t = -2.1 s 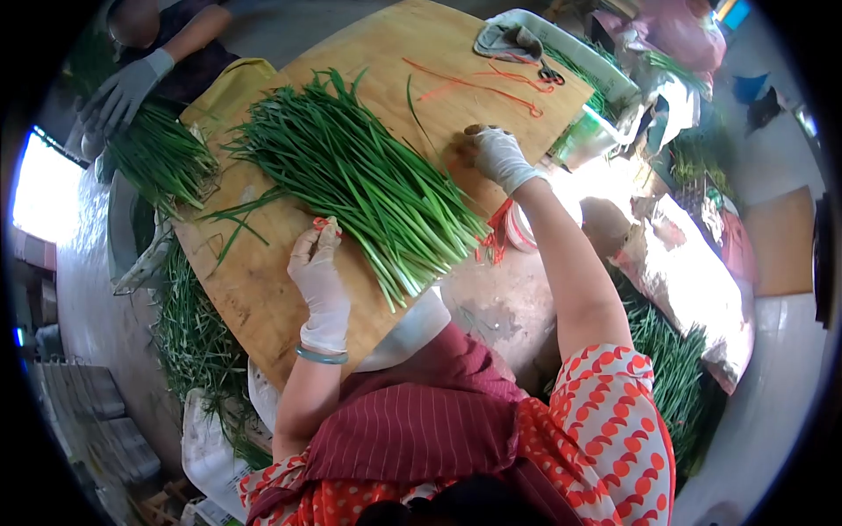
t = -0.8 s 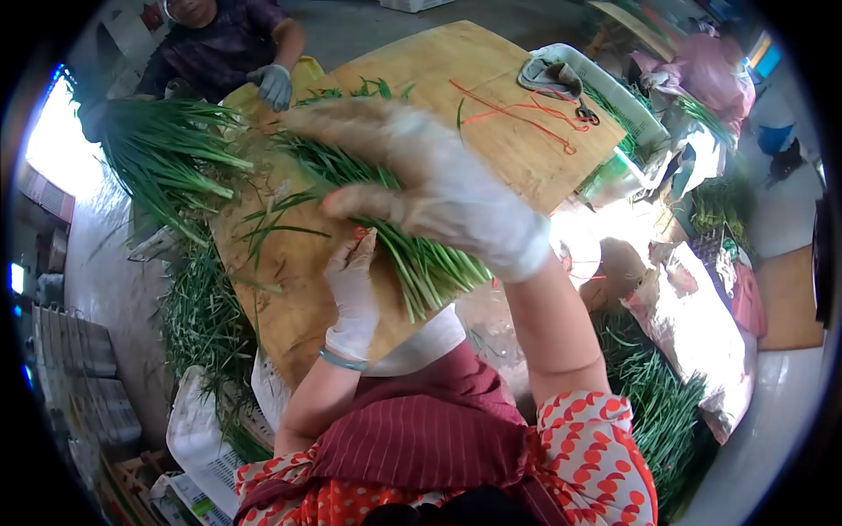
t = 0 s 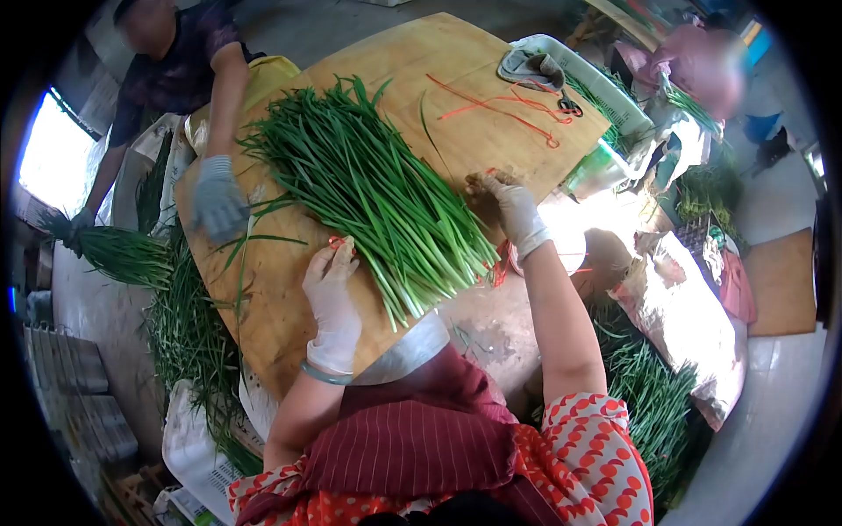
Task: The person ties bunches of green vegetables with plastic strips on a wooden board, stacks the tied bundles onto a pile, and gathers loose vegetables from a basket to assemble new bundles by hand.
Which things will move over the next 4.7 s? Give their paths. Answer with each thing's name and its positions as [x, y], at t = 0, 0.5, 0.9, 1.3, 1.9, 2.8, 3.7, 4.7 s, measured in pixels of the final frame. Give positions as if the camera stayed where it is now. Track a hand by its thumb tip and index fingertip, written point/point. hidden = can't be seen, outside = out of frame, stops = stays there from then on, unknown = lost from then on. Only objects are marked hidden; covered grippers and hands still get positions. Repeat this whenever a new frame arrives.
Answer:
bunch of trimmed green chives: [368, 195] [368, 195] [368, 195] [368, 195] [368, 195] [368, 195] [368, 195] [307, 224]
red plastic tie strip: [337, 242] [334, 244] [334, 242] [334, 242] [350, 241] [324, 246] [472, 173] [318, 299]
left hand: [345, 247]/[344, 244] [339, 251]/[339, 244] [340, 251]/[340, 242] [341, 250]/[340, 243] [358, 248]/[352, 243] [336, 250]/[333, 250] [330, 254]/[329, 248] [256, 264]/[259, 256]
right hand: [478, 177]/[471, 177] [477, 186]/[475, 182] [467, 194]/[467, 191] [455, 189]/[458, 184] [431, 146]/[434, 144] [486, 200]/[491, 189] [460, 188]/[455, 189] [336, 293]/[316, 285]

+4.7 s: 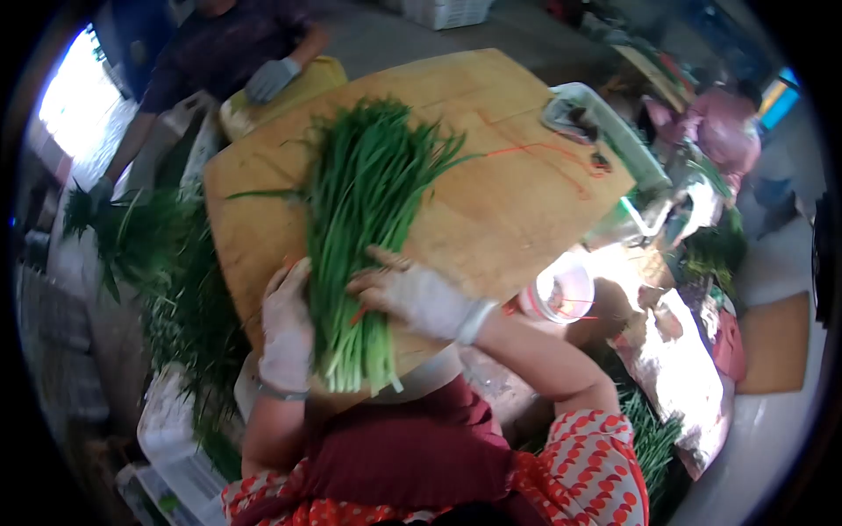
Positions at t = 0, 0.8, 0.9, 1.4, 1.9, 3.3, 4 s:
bunch of trimmed green chives: [358, 237] [352, 221] [346, 228] [334, 232] [337, 232] [325, 232] [334, 238]
red plastic tie strip: [359, 313] [264, 319] [266, 310] [279, 269] [280, 267] [271, 276] [323, 285]
left hand: [297, 267]/[301, 259] [278, 269]/[281, 267] [275, 281]/[278, 272] [284, 271]/[285, 274] [285, 273]/[283, 277] [281, 277]/[280, 286] [319, 290]/[314, 289]
right hand: [381, 310]/[364, 299] [289, 315]/[295, 305] [284, 308]/[285, 299] [301, 284]/[292, 281] [310, 281]/[301, 268] [307, 292]/[302, 274] [336, 297]/[339, 289]

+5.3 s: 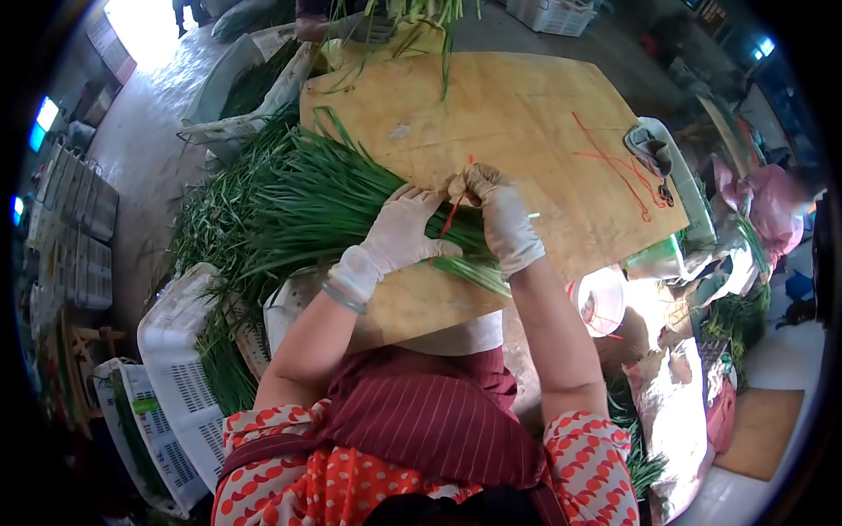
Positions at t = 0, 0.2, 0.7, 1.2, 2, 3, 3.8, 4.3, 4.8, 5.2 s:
bunch of trimmed green chives: [368, 210] [364, 210] [350, 209] [368, 217] [371, 215] [472, 12] [352, 225] [362, 210] [370, 199] [376, 213]
red plastic tie strip: [453, 213] [444, 228] [438, 203] [449, 213] [434, 251] [422, 231] [447, 202] [443, 222] [438, 198] [449, 225]
left hand: [461, 243]/[447, 190] [455, 214]/[450, 206] [458, 235]/[442, 182] [453, 233]/[445, 172] [382, 237]/[403, 234] [484, 86]/[448, 36] [247, 200]/[204, 173] [422, 237]/[437, 164] [422, 222]/[430, 158] [430, 213]/[440, 174]
right hand: [460, 168]/[453, 186] [463, 169]/[457, 183] [460, 188]/[452, 207] [494, 182]/[498, 153] [413, 250]/[409, 196] [428, 121]/[451, 77] [348, 227]/[329, 168] [453, 189]/[460, 161] [439, 238]/[431, 219] [454, 251]/[451, 245]

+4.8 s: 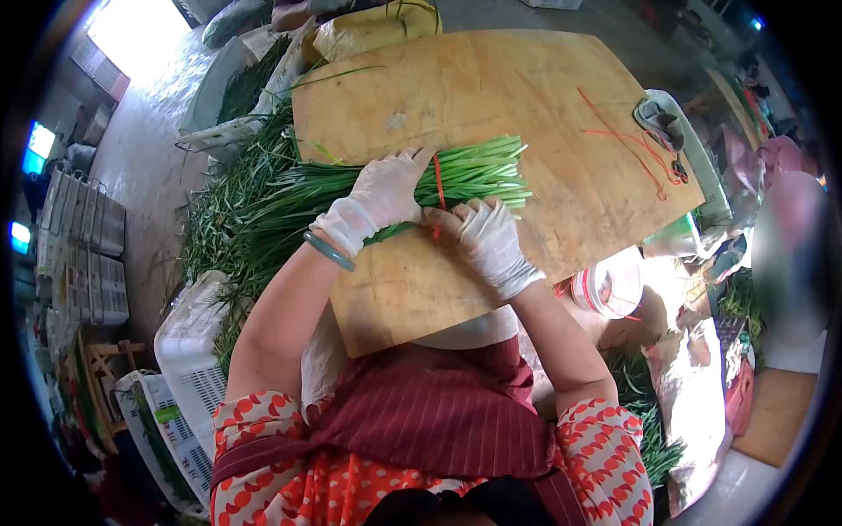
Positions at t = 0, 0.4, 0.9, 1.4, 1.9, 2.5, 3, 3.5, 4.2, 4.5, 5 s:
bunch of trimmed green chives: [368, 197] [376, 211] [367, 226] [380, 255] [361, 254] [414, 193] [251, 191] [455, 268] [722, 433] outside outside
red plastic tie strip: [439, 191] [453, 219] [475, 225] [474, 260] [481, 251] [372, 230] [288, 217] [474, 342] [679, 458] outside outside
left hand: [425, 217]/[428, 148] [434, 206]/[440, 164] [451, 247]/[457, 162] [449, 232]/[460, 192] [443, 275]/[439, 211] [380, 267]/[369, 208] [293, 259]/[301, 234] [420, 254]/[451, 229] [623, 195]/[639, 198] [589, 106]/[590, 109] [589, 99]/[589, 110]
right hand: [443, 233]/[433, 214] [459, 247]/[456, 240] [534, 223]/[528, 252] [507, 237]/[503, 270] [464, 276]/[449, 195] [489, 272]/[500, 212] [272, 209]/[279, 192] [446, 327]/[481, 235] [720, 441]/[735, 426] unknown

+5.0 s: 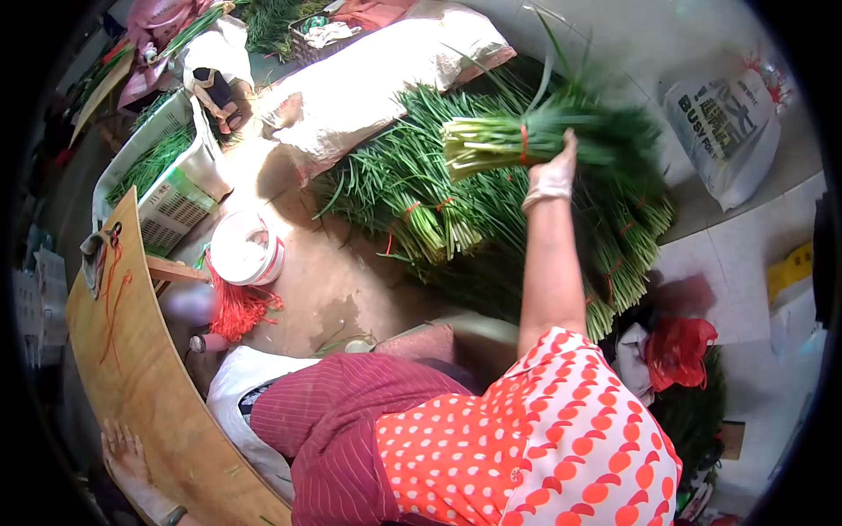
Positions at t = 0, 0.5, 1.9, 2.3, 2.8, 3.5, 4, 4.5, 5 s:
bunch of trimmed green chives: [559, 138] [499, 148] hidden hidden hidden hidden hidden hidden hidden
red plastic tie strip: [524, 143] [482, 201] hidden hidden hidden hidden hidden hidden hidden
red plastic tie strip: [113, 316] [113, 316] [113, 316] [119, 353] [168, 498] [174, 441] [164, 424] [164, 424] hidden
left hand: [99, 439]/[103, 421] [105, 434]/[110, 420] outside outside outside outside outside outside outside
right hand: [575, 128]/[554, 119] [498, 141]/[512, 132] [141, 283]/[130, 282] [142, 345]/[134, 341] [187, 490]/[181, 497] [176, 458]/[165, 455] outside outside outside

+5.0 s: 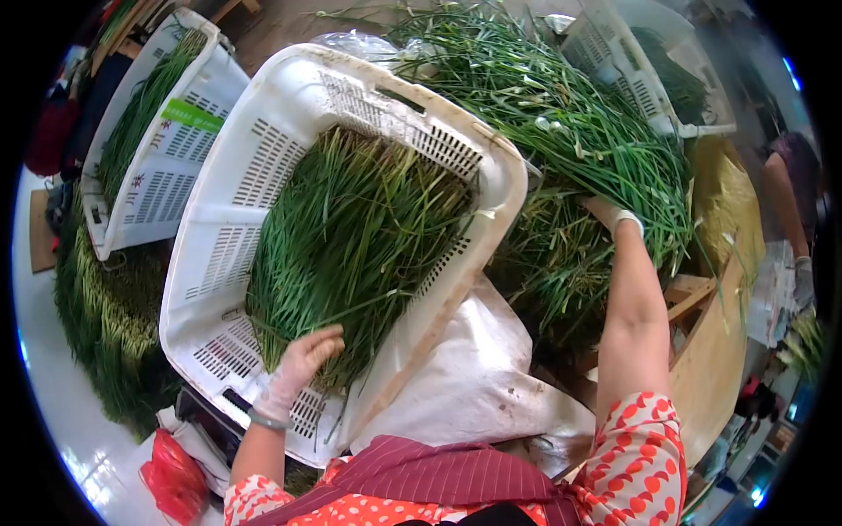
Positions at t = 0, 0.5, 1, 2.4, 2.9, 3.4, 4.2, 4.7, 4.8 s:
bunch of untrimmed green chives: hidden hidden [379, 227] [366, 214] [345, 234] [355, 230] [363, 269] [372, 284] [371, 278]
left hand: [333, 345]/[338, 332] [330, 200]/[300, 183] [392, 204]/[347, 164] [374, 209]/[368, 183] [342, 248]/[334, 204] [373, 239]/[329, 187] [350, 247]/[359, 217] [358, 190]/[321, 166] [356, 191]/[329, 173]
right hand: [580, 198]/[593, 175] [605, 188]/[614, 171] [592, 192]/[609, 169] [589, 188]/[610, 160] [449, 180]/[409, 174] [413, 159]/[358, 163] [386, 199]/[381, 185] [403, 256]/[417, 217] [409, 246]/[419, 210]

